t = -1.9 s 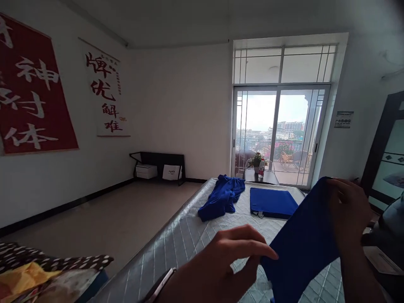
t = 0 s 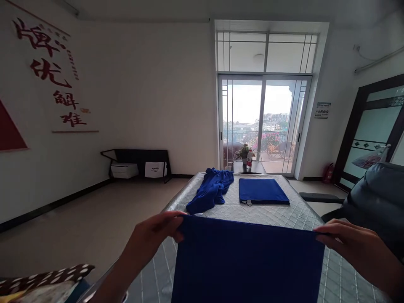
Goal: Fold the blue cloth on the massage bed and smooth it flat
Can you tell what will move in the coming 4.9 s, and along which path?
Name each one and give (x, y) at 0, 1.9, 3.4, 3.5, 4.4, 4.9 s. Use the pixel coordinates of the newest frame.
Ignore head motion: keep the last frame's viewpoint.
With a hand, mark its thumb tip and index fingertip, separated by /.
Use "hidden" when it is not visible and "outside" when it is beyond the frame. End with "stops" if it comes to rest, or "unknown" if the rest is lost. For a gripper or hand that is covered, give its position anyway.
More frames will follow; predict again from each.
square blue cloth with white tag: (248, 274) (242, 248) stops
left hand: (184, 220)/(186, 216) (193, 277)/(199, 276) (213, 269)/(205, 247) (214, 269)/(206, 247) (245, 235)/(239, 223) (214, 239)/(206, 227)

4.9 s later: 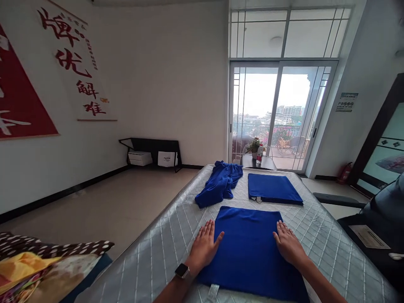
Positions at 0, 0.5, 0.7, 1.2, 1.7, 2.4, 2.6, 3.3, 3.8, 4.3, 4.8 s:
left hand: (222, 236)/(214, 222) (226, 232)/(218, 220) (250, 227)/(243, 215) (253, 219)/(248, 210) unknown
right hand: (274, 234)/(277, 224) (272, 221)/(273, 212) stops

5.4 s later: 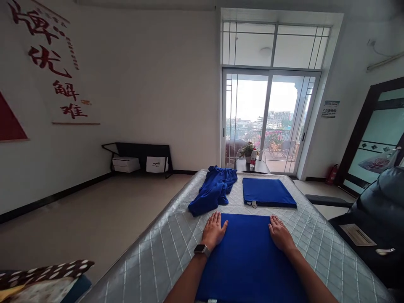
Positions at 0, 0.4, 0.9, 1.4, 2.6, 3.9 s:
square blue cloth with white tag: (245, 255) (245, 255) (245, 255) (245, 255) (245, 255) (247, 242)
left hand: (227, 221)/(220, 213) (228, 222)/(220, 213) (228, 223)/(221, 214) (273, 230)/(269, 221) (222, 217)/(217, 212) (216, 213)/(220, 210)
right hand: (270, 227)/(270, 217) (270, 227)/(271, 217) (270, 226)/(271, 218) (272, 228)/(271, 218) (270, 226)/(271, 217) (280, 212)/(278, 210)

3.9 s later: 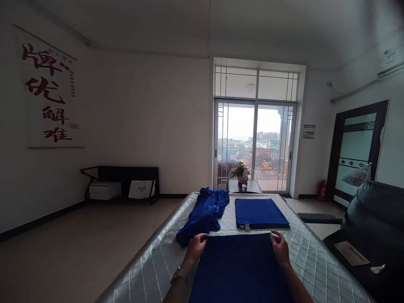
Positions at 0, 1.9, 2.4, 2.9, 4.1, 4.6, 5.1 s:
square blue cloth with white tag: (240, 271) (273, 295) (250, 299) (245, 293) (242, 286) stops
left hand: (207, 239)/(212, 236) (167, 294)/(162, 297) (208, 264)/(208, 261) (211, 251)/(212, 250) (207, 243)/(212, 242) (209, 240)/(214, 240) (267, 252)/(265, 242)

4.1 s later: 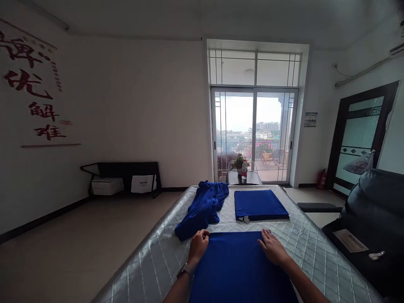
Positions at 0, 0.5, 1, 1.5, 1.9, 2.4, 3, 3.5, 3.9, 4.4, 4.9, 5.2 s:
left hand: (205, 236)/(210, 235) (207, 234)/(212, 234) (266, 244)/(264, 235) (221, 243)/(214, 234) (215, 245)/(209, 236) (200, 246)/(203, 249) (240, 258)/(243, 249) (256, 255)/(251, 242) (214, 258)/(208, 246) (213, 260)/(207, 247) (229, 265)/(225, 245) (277, 279)/(271, 260)
right hand: (260, 241)/(260, 231) (264, 242)/(265, 230) (266, 244)/(265, 232) (264, 243)/(265, 231) (264, 243)/(264, 232) (265, 250)/(265, 237) (266, 255)/(267, 242) (267, 256)/(268, 242) (267, 256)/(267, 242) (267, 262)/(269, 247) (271, 276)/(272, 259) (275, 278)/(272, 260)

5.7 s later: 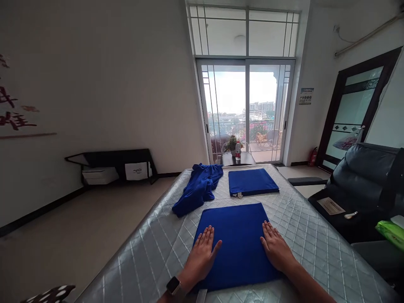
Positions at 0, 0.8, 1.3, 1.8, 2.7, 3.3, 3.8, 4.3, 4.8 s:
left hand: (220, 245)/(215, 230) (218, 250)/(212, 232) (274, 269)/(271, 243) (216, 273)/(211, 250) (211, 281)/(205, 257) (255, 240)/(249, 225) (208, 236)/(202, 225) (206, 235)/(200, 226) (206, 233)/(200, 224)
right hand: (261, 238)/(263, 226) (262, 264)/(265, 245) (267, 267)/(266, 247) (264, 265)/(267, 246) (256, 232)/(260, 219) (260, 234)/(261, 221) (259, 233)/(261, 221) (253, 213)/(255, 205) (253, 212)/(256, 204)

